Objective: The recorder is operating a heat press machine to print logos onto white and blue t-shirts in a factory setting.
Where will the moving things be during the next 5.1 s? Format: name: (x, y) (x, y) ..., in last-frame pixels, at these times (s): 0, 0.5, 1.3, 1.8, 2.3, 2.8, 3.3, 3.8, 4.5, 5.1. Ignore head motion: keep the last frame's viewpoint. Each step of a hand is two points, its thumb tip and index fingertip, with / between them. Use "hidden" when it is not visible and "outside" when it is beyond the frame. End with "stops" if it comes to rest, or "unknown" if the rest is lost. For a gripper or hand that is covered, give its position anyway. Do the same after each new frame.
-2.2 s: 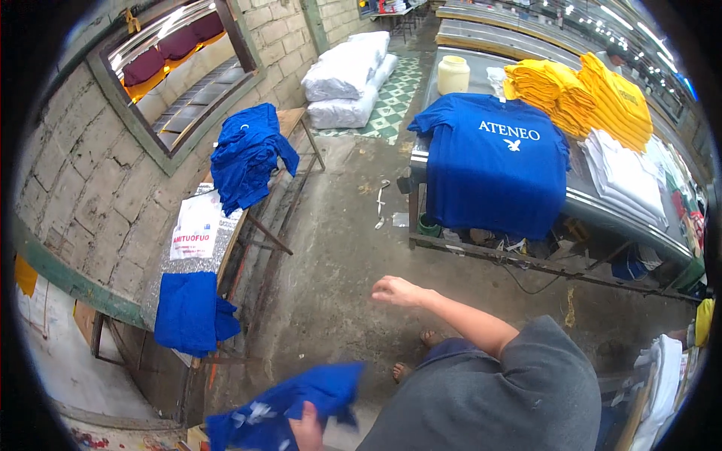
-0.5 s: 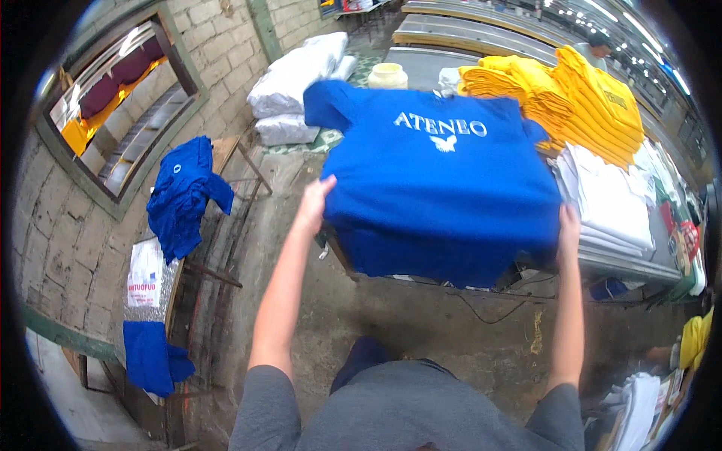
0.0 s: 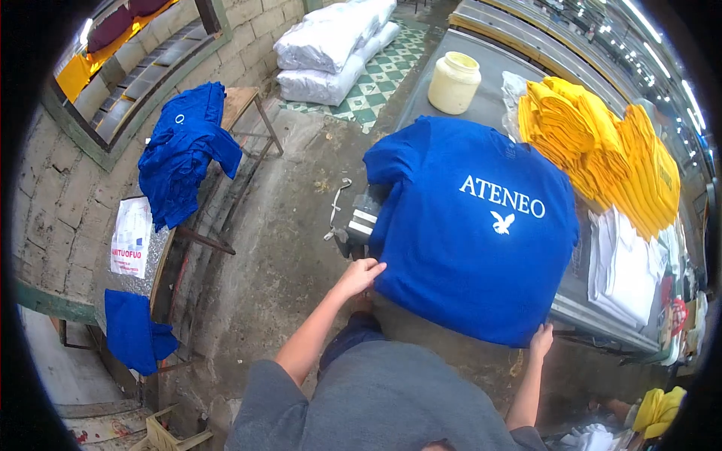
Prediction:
blue Ateneo t-shirt: (474, 231) (472, 207) hidden hidden hidden hidden hidden hidden hidden hidden
stack of blue Ateneo t-shirts: (473, 228) (466, 219) (483, 211) (478, 222) (478, 209) (484, 211) (486, 220) (497, 215) (482, 218) (476, 224)
left hand: (380, 259)/(378, 268) (402, 169)/(403, 193) (464, 179)/(459, 156) (476, 172)/(476, 161) (395, 144)/(397, 146) (491, 193)/(491, 173) (480, 193)/(486, 172) (474, 190)/(479, 169) (540, 194)/(542, 177) (566, 204)/(576, 197)
right hand: (543, 322)/(544, 325) (520, 259)/(522, 250) (513, 200)/(508, 196) (494, 189)/(499, 186) (489, 183)/(493, 183) (520, 206)/(519, 206) (547, 256)/(543, 254) (580, 226)/(576, 220) (566, 241)/(564, 238) (555, 234)/(557, 226)

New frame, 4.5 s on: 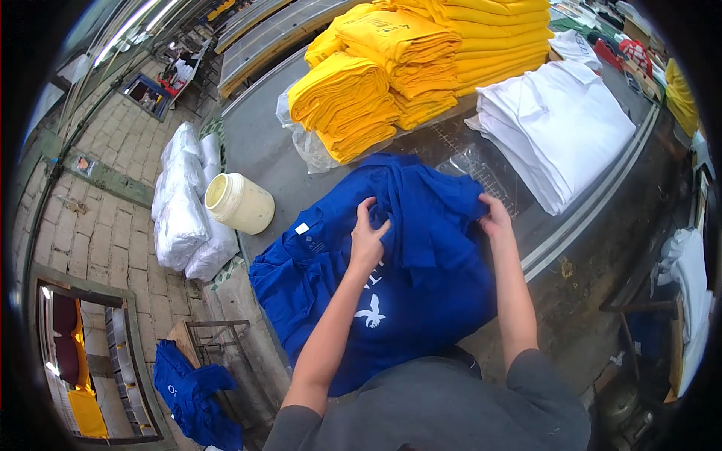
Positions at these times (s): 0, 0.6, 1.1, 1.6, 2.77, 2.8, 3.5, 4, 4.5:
left hand: (385, 221)/(371, 198) (402, 231)/(403, 209) (397, 231)/(400, 220) (349, 213)/(354, 193) (402, 242)/(389, 214) (400, 239)/(389, 212) (410, 214)/(413, 192) (382, 399)/(379, 383) (384, 382)/(382, 373)
right hand: (474, 190)/(470, 186) (453, 208)/(450, 190) (474, 207)/(468, 228) (415, 227)/(415, 200) (443, 169)/(445, 167) (433, 169)/(435, 167) (364, 277)/(359, 261) (531, 311)/(534, 300) (491, 324)/(492, 302)

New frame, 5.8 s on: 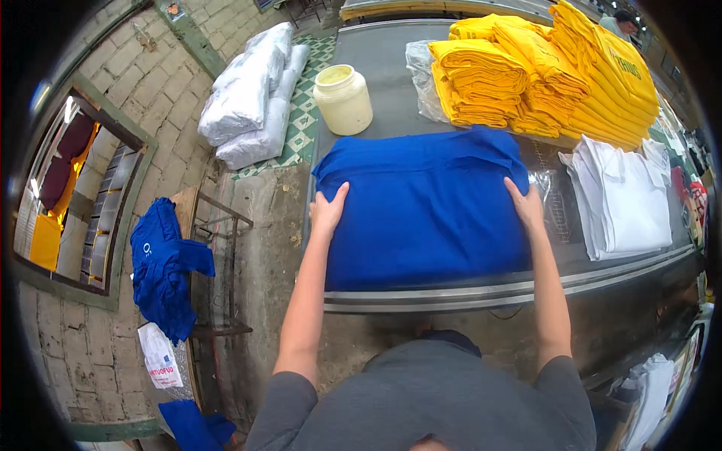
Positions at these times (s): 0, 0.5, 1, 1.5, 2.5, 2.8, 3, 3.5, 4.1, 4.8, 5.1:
stack of blue Ateneo t-shirts: (426, 212) (425, 203) (425, 205) (358, 193) (358, 193) (358, 193) hidden hidden hidden hidden hidden
bundle of blue t-shirts: (194, 426) (194, 426) (194, 426) (194, 426) (194, 426) (194, 426) (194, 426) (194, 426) (190, 426) (192, 425) (171, 419)
left hand: (345, 186)/(316, 198) (339, 161)/(338, 177) (350, 167)/(329, 181) (403, 170)/(396, 148) (343, 334)/(337, 314) (275, 398)/(276, 394) (258, 428)/(260, 423) (223, 440)/(237, 436) (188, 436)/(197, 440) (205, 444)/(216, 445) (186, 437)/(189, 436)
right hand: (507, 181)/(522, 189) (512, 150)/(504, 164) (514, 164)/(524, 178) (435, 206)/(424, 183) (312, 242)/(301, 228) (229, 336)/(219, 336) (211, 367)/(206, 369) (171, 378)/(172, 379) (170, 396)/(166, 394) (166, 425)/(167, 423) (131, 408)/(130, 406)

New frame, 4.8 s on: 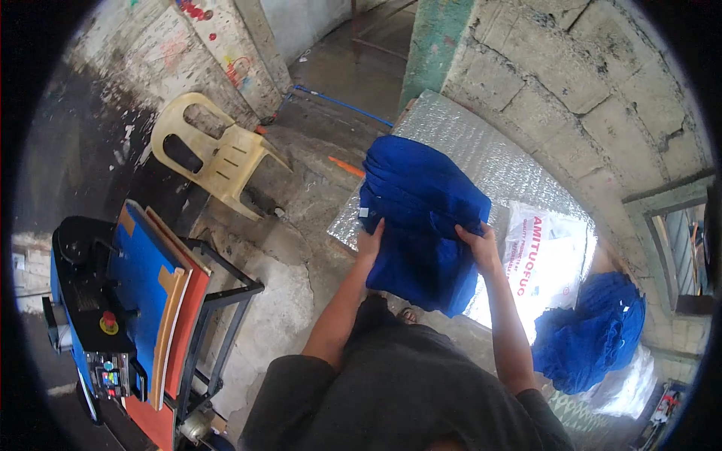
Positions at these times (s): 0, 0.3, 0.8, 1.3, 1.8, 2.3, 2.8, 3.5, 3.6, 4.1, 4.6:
bundle of blue t-shirts: (423, 223) (457, 212) (479, 208) (461, 207) (450, 201) stops
blue Ateneo t-shirt: hidden hidden hidden (509, 263) (503, 265) (511, 269) (520, 265) (519, 276) (510, 269) (500, 300) (480, 328)
left hand: (379, 221)/(368, 222) (407, 203)/(405, 199) (429, 113)/(414, 95) (423, 205)/(423, 198) (363, 208)/(354, 202) (402, 186)/(395, 177) (502, 309)/(496, 286) (508, 292)/(497, 282) (495, 273)/(491, 265) (467, 309)/(475, 280) (337, 371)/(325, 357)
right hand: (458, 227)/(460, 220) (547, 196)/(547, 191) (498, 361)/(506, 346) (477, 316)/(485, 306) (510, 309)/(514, 309) (520, 310)/(528, 298) (533, 268)/(534, 285) (577, 251)/(568, 269) (584, 240)/(567, 256) (515, 280)/(509, 262) (570, 193)/(573, 182)

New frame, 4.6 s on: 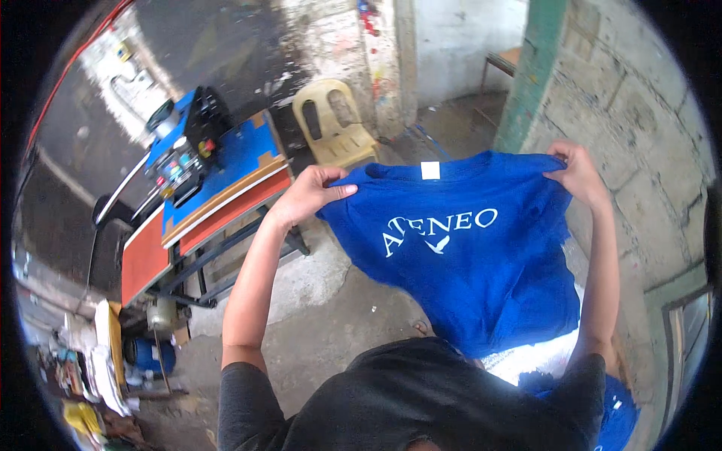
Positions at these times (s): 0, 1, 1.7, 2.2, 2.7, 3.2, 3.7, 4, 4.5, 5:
blue Ateneo t-shirt: (463, 248) (266, 297) (239, 289) (220, 244) (213, 240) (190, 272) (163, 298) (150, 308) (137, 315) (143, 244)
blue heat press head: (201, 158) (201, 158) (201, 158) (207, 157) (189, 171) (154, 202) (132, 222) (123, 230) (126, 236) (126, 236)
left hand: (357, 192)/(353, 191) (267, 406)/(264, 401) (201, 310)/(199, 304) (219, 292)/(219, 288) (214, 275)/(215, 273) (204, 316)/(203, 315) (178, 332)/(179, 330) (173, 342)/(177, 344) (167, 384)/(163, 381) (110, 293)/(108, 292)
right hand: (551, 175)/(550, 162) (421, 316)/(418, 311) (226, 190)/(218, 171) (217, 184)/(210, 180) (195, 203)/(189, 200) (155, 236)/(153, 233) (130, 260)/(131, 256) (122, 268)/(123, 264) (131, 255)/(129, 252) (240, 137)/(250, 131)

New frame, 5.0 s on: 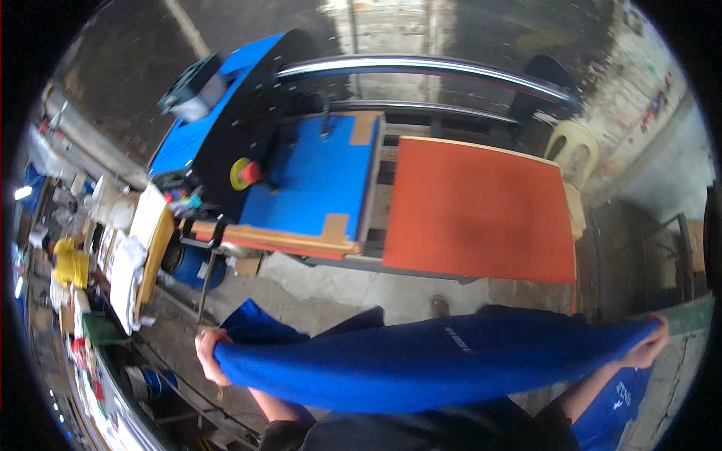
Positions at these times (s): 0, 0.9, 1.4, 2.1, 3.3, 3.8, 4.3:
blue Ateneo t-shirt: (434, 361) (492, 208) (491, 217) (486, 210) (423, 243) stops
blue heat press head: (248, 152) (248, 152) (248, 152) (248, 152) (250, 143) (272, 145) (358, 144)
left hand: (217, 336)/(212, 330) (398, 239)/(386, 237) (396, 255)/(389, 246) (423, 164)/(412, 148) (345, 365)/(336, 358) (371, 388)/(365, 381) (421, 362)/(414, 354)
right hand: (660, 329)/(660, 315) (565, 260)/(569, 261) (567, 272)/(570, 271) (526, 179)/(526, 165) (228, 245)/(209, 226) (237, 256)/(227, 245) (341, 270)/(332, 252)

